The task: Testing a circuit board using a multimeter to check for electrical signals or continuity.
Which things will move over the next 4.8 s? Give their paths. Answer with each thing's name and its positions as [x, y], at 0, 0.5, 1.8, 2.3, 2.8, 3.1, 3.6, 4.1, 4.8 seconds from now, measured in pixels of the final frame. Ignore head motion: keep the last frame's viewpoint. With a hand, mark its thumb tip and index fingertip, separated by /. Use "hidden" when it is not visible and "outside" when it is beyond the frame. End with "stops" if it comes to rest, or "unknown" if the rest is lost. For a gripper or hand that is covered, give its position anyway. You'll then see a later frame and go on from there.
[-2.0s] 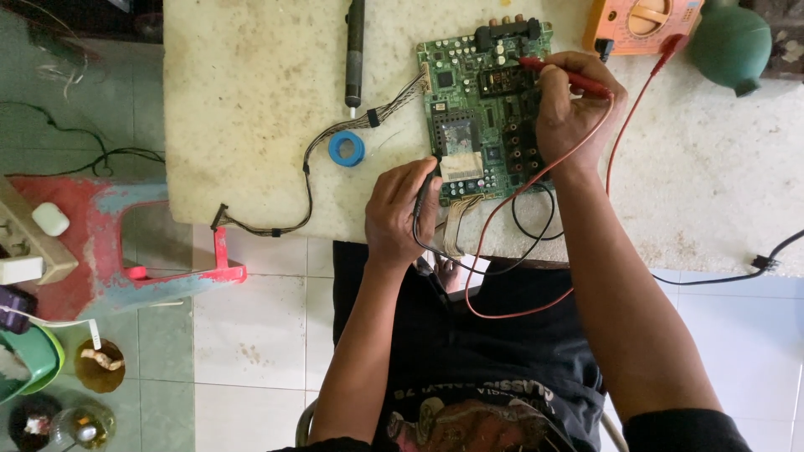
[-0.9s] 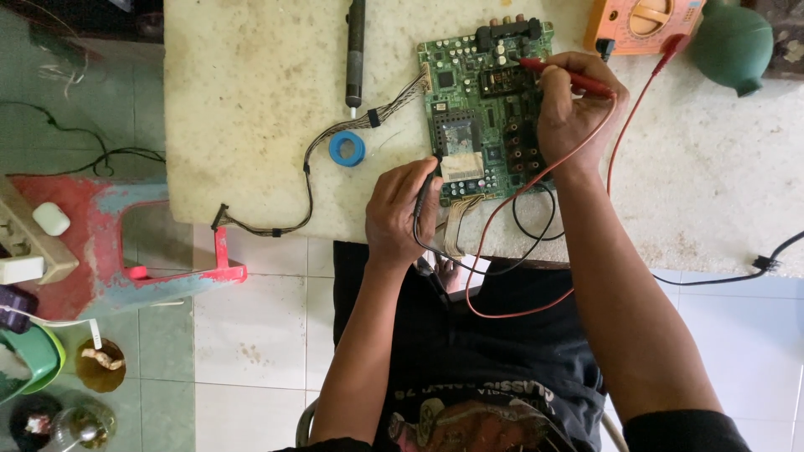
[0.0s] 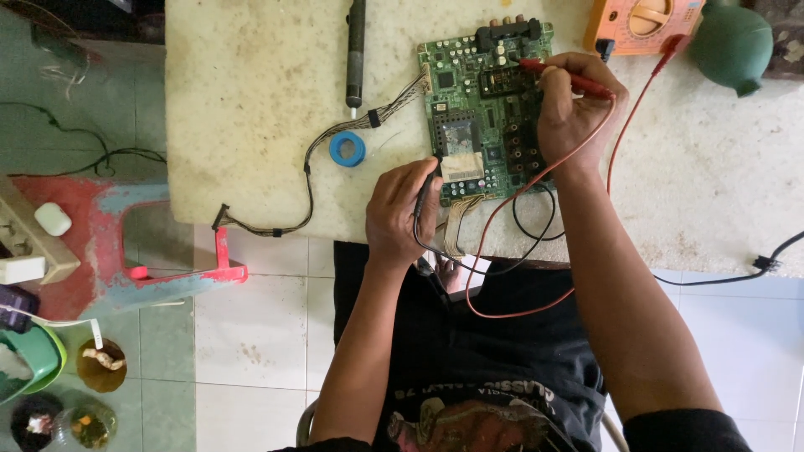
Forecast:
red multimeter probe: [568, 77] [606, 57] [603, 68] stops
right hand: [555, 74]/[541, 72] [588, 56]/[593, 52] [585, 63]/[581, 54] stops

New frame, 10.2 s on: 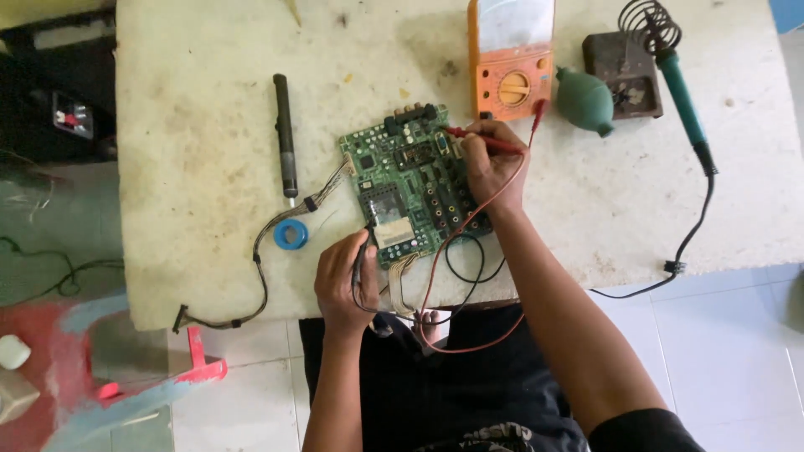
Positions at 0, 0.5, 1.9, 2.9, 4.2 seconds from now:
red multimeter probe: [484, 141] [484, 139] [525, 145] [526, 145] [521, 165]
right hand: [466, 135]/[464, 129] [464, 136]/[462, 131] [511, 145]/[505, 150] [512, 141]/[500, 130] [492, 160]/[494, 157]

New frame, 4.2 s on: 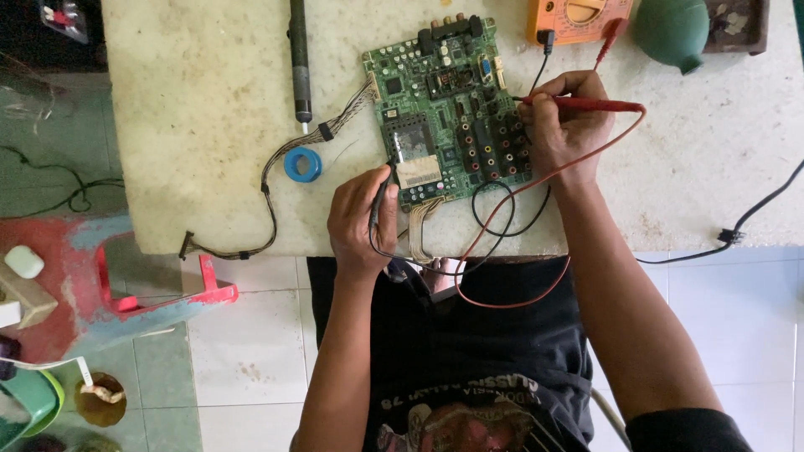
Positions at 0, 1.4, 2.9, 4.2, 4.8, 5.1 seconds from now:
red multimeter probe: [579, 104] [498, 73] [580, 95] [564, 163] [557, 196] [549, 244]
right hand: [544, 95]/[547, 92] [475, 61]/[472, 59] [566, 80]/[570, 70] [553, 157]/[556, 147] [542, 186]/[529, 172] [528, 227]/[529, 234]

